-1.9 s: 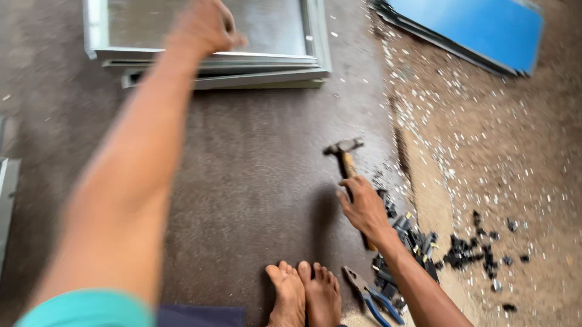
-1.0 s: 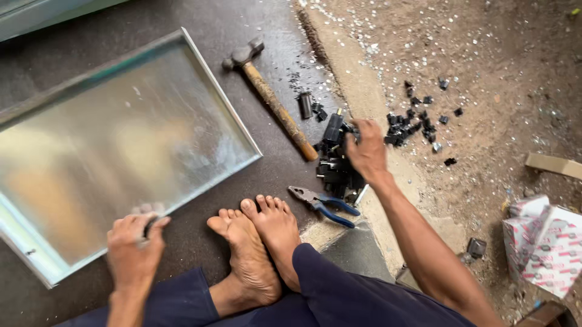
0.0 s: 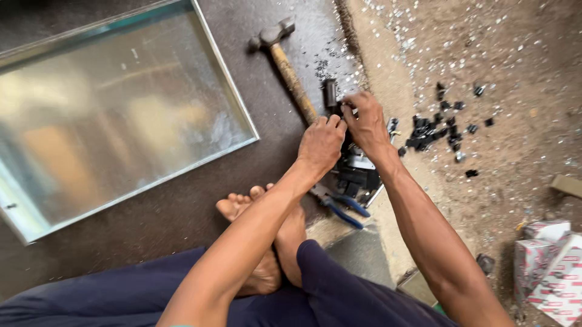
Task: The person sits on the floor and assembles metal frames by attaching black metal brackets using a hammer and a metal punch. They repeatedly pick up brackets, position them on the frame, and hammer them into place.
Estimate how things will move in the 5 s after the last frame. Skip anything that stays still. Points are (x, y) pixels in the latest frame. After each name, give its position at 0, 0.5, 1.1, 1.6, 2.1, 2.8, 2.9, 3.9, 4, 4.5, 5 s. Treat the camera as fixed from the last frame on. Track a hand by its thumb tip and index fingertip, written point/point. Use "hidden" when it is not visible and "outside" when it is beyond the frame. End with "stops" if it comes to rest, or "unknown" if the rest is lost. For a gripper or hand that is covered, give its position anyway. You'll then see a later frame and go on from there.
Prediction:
wooden-handled hammer: (291, 80) (291, 80) (291, 80) (291, 80) (291, 80) (291, 80) (291, 80) (280, 116) (274, 126) (267, 126) (375, 104)
black bracket with brass pin: (340, 114) (285, 129) (204, 126) (199, 118) (225, 112) (227, 108) (228, 105) (229, 103) (233, 104) (231, 103) (226, 105)
thin steel punch: hidden hidden (193, 147) (179, 138) (205, 125) (209, 121) (210, 120) (216, 115) (221, 113) (224, 107) (221, 99)
left hand: (337, 136)/(339, 128) (262, 132)/(270, 128) (202, 141)/(195, 134) (193, 127)/(195, 120) (218, 114)/(220, 111) (225, 117)/(219, 109) (224, 115)/(218, 107) (228, 109)/(223, 107) (231, 109)/(226, 109) (232, 108)/(225, 107) (332, 177)/(334, 173)
right hand: (346, 107)/(346, 99) (340, 113)/(346, 103) (317, 74)/(320, 72) (332, 78)/(331, 78) (299, 86)/(299, 85) (241, 117)/(252, 114) (241, 113)/(252, 112) (299, 153)/(302, 163) (295, 158)/(301, 172) (289, 154)/(303, 170) (377, 147)/(373, 165)

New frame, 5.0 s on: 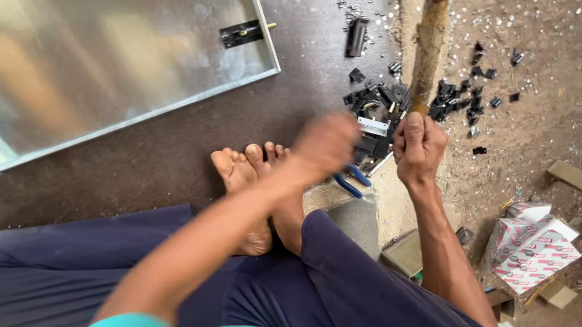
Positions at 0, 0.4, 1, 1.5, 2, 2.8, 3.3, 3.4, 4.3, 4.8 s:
wooden-handled hammer: (427, 59) (459, 70) (350, 92) (341, 99) (347, 89) (320, 70) (355, 142) (364, 142) (499, 110) (505, 113)
thin steel punch: (224, 22) (223, 9) outside outside outside (257, 13) (298, 100) (304, 115) stops
thick dark metal cylinder punch: (356, 37) (356, 37) (356, 37) (356, 37) (356, 37) (356, 37) (361, 29) (362, 27) (268, 18) (267, 8)
left hand: (346, 140)/(349, 135) (381, 163)/(386, 159) outside outside (257, 9)/outside (249, 18)/(251, 8) (364, 32)/(353, 29) (362, 29)/(354, 28) (244, 14)/(263, 2) (246, 11)/outside
right hand: (415, 113)/(401, 133) (444, 121)/(423, 138) (359, 139)/(352, 157) (352, 137)/(349, 160) (361, 133)/(355, 152) (338, 132)/(339, 132) (362, 175)/(365, 190) (368, 174)/(369, 191) (407, 134)/(384, 140) (435, 126)/(408, 115)

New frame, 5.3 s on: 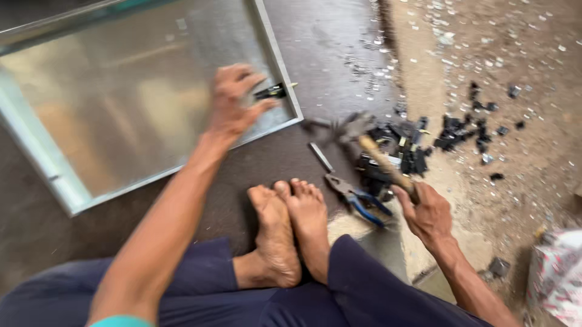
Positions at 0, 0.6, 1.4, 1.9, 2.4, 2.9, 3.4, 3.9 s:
shiny rectangular metal frame panel: (145, 91) (145, 91) (163, 93) (161, 102) stops
wooden-handled hammer: (382, 162) (381, 155) (375, 141) (386, 148) (324, 121) (340, 116) (364, 105) (475, 117)
black bracket with brass pin: (271, 93) (284, 80) (270, 69) (272, 73) stops
left hand: (275, 103)/(267, 78) (271, 101)/(263, 84) (264, 120)/(249, 114) (265, 130)/(254, 125) (266, 130)/(257, 125) (265, 129)/(259, 121) (257, 70)/(252, 74) (260, 63)/(249, 60)
right hand: (397, 180)/(409, 184) (382, 81)/(386, 83) (345, 140)/(356, 111) (376, 178)/(381, 172) (335, 166)/(336, 179) (344, 167)/(347, 182) (353, 169)/(350, 183) (377, 159)/(362, 160)

